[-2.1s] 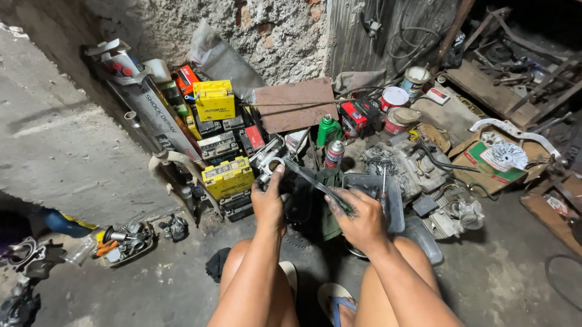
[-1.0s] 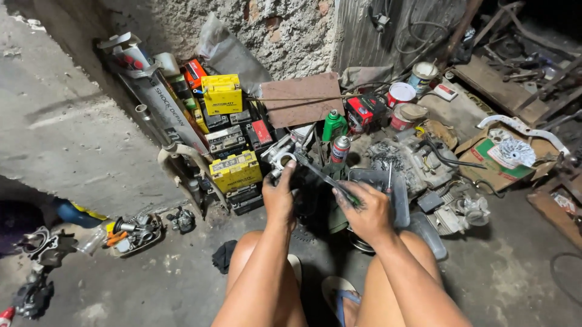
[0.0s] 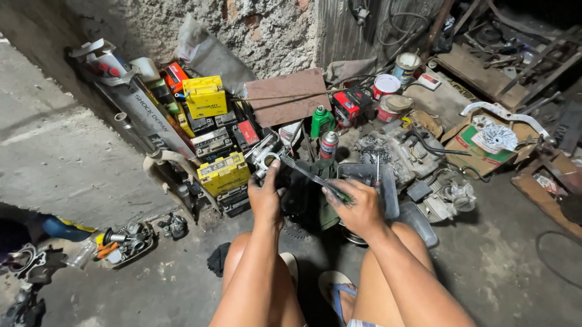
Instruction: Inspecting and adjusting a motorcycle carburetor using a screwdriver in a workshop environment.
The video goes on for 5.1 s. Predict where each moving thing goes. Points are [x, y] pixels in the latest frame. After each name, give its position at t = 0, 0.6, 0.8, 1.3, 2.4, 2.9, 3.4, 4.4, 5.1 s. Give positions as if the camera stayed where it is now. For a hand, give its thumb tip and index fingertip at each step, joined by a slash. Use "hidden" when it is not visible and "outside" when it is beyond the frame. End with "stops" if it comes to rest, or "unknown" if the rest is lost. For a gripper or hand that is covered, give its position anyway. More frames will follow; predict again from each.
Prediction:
metal carburetor: [270, 159] [275, 159] [277, 162] [274, 159] [282, 160] stops

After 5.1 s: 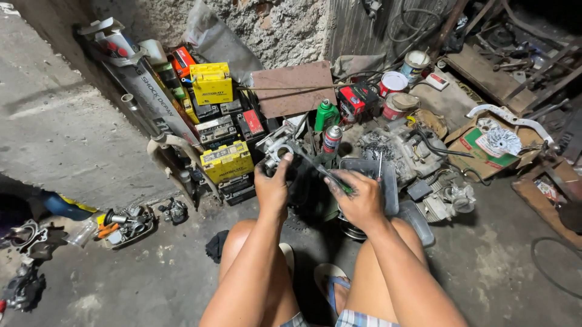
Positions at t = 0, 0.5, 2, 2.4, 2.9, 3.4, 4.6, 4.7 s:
metal carburetor: [282, 151] [287, 143] [278, 109] [278, 117] [276, 113] [275, 114] [275, 124] [274, 127]
green-handled toothbrush: [322, 169] [323, 164] [308, 119] [309, 124] [315, 118] [313, 124] [313, 126] [319, 119]
left hand: [285, 156]/[269, 162] [294, 145]/[274, 150] [281, 105]/[280, 113] [281, 117]/[270, 125] [276, 118]/[266, 126] [278, 118]/[265, 123] [265, 119]/[276, 124] [259, 117]/[279, 119]
right hand: [330, 182]/[330, 175] [329, 174]/[329, 168] [317, 130]/[317, 126] [319, 133]/[320, 130] [323, 127]/[322, 127] [323, 133]/[323, 132] [322, 137]/[322, 135] [326, 131]/[327, 131]

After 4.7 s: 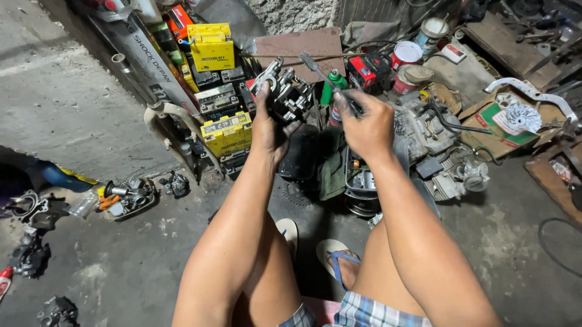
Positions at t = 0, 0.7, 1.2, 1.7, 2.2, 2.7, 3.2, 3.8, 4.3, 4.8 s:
metal carburetor: [281, 93] [279, 93] [280, 94] [282, 94] [282, 97] [283, 92] [282, 95] [289, 88] [296, 89] [289, 89]
green-handled toothbrush: [331, 84] [314, 104] [319, 102] [318, 105] [319, 106] [320, 101] [319, 105] [319, 110] [326, 106] [325, 106]
left hand: [264, 80]/[286, 84] [256, 79]/[281, 83] [259, 78]/[280, 80] [259, 81]/[281, 83] [261, 82]/[283, 85] [262, 81]/[284, 85] [261, 80]/[284, 85] [276, 78]/[288, 81] [270, 78]/[291, 78] [268, 75]/[287, 77]
right hand: [339, 98]/[340, 98] [324, 114]/[326, 111] [328, 113]/[330, 110] [326, 115]/[329, 112] [329, 116]/[331, 113] [329, 113]/[332, 110] [326, 116]/[330, 114] [328, 119]/[330, 117] [332, 117]/[333, 116] [334, 114]/[335, 115]

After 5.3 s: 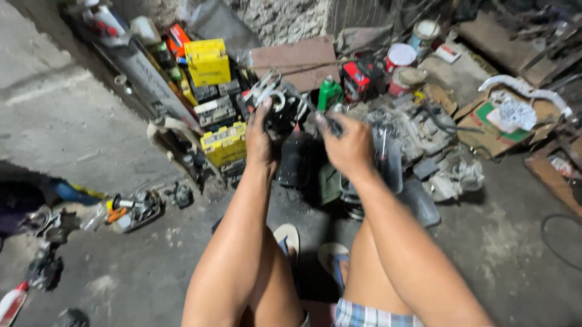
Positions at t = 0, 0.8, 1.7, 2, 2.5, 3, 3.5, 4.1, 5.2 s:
metal carburetor: [277, 105] [290, 102] [276, 103] [274, 103] [270, 104] [267, 102] [277, 108] [296, 108] [280, 107]
green-handled toothbrush: [315, 111] [336, 100] [324, 130] [314, 138] [307, 160] hidden hidden [302, 169] [302, 169]
screwdriver with black and red handle: [383, 156] [383, 156] [383, 156] [383, 156] [383, 156] [383, 156] [383, 156] [382, 158] [343, 117]
left hand: [269, 98]/[269, 99] [281, 98]/[283, 100] [240, 96]/[276, 93] [236, 94]/[275, 96] [232, 93]/[274, 96] [226, 96]/[269, 98] [243, 92]/[278, 98] [267, 89]/[298, 95] [251, 98]/[283, 99]
right hand: [322, 121]/[325, 120] [339, 115]/[340, 117] [331, 140]/[332, 133] [322, 153]/[323, 153] [312, 170]/[318, 169] [315, 174]/[321, 174] [317, 160]/[330, 159] [377, 160]/[387, 159] [348, 118]/[349, 112]

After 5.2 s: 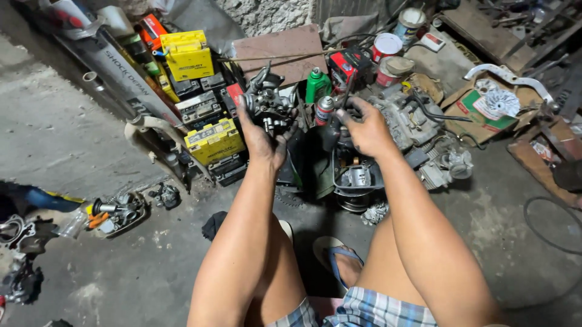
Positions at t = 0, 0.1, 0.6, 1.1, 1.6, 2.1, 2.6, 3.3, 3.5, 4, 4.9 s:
metal carburetor: [270, 103] [272, 103] [262, 104] [265, 106] [260, 106] [270, 111] [271, 111] [284, 111] [284, 108] [266, 107] [259, 106]
screwdriver with black and red handle: [338, 112] [331, 111] [322, 99] [329, 103] [322, 100] [334, 101] [335, 102] [339, 97] [340, 100] [340, 89] [314, 126]
left hand: [239, 94]/[273, 94] [242, 92]/[273, 91] [232, 100]/[262, 95] [232, 96]/[270, 99] [227, 94]/[269, 96] [236, 95]/[269, 97] [240, 97]/[274, 100] [255, 99]/[288, 99] [248, 93]/[286, 93] [237, 95]/[262, 96] [235, 101]/[254, 100]
right hand: [341, 112]/[342, 104] [331, 111]/[330, 102] [325, 98]/[329, 93] [346, 85]/[346, 92] [370, 85]/[357, 82] [357, 86]/[351, 91] [365, 86]/[366, 88] [333, 91]/[325, 96] [322, 107]/[338, 93] [344, 95]/[341, 81] [329, 135]/[328, 121]

